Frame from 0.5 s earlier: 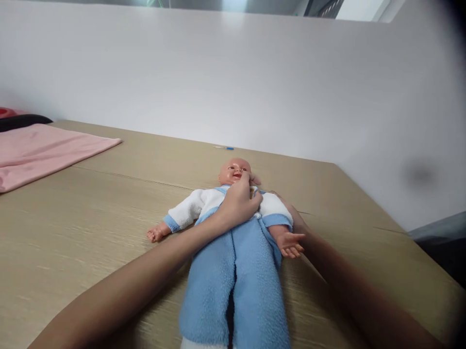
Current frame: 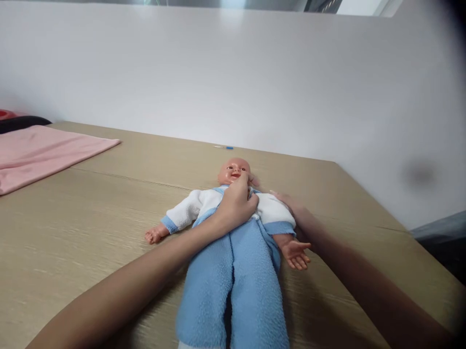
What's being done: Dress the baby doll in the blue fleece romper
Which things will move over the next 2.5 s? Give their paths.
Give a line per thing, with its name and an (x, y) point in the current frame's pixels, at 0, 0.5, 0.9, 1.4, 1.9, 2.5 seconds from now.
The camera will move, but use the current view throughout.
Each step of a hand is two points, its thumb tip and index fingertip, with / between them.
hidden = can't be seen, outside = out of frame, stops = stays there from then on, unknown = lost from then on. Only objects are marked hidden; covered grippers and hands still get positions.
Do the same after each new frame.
left hand: (251, 196)/(257, 185) (260, 196)/(261, 192) (258, 195)/(259, 191) (282, 222)/(273, 218) (273, 221)/(270, 217) (286, 231)/(284, 208)
right hand: (267, 193)/(268, 197) (306, 229)/(297, 214) (310, 226)/(306, 215) (277, 245)/(278, 247) (270, 231)/(271, 238) (306, 238)/(309, 216)

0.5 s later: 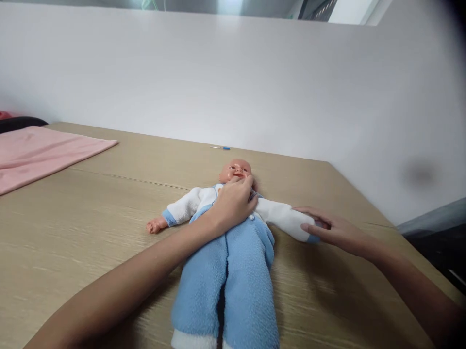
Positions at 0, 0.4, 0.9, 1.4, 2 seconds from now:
left hand: (254, 194)/(255, 190) (252, 193)/(254, 189) (274, 218)/(266, 214) (266, 218)/(263, 214) (278, 227)/(276, 205)
right hand: (297, 225)/(289, 212) (302, 222)/(299, 212) (269, 239)/(271, 242) (263, 227)/(264, 234) (298, 233)/(301, 213)

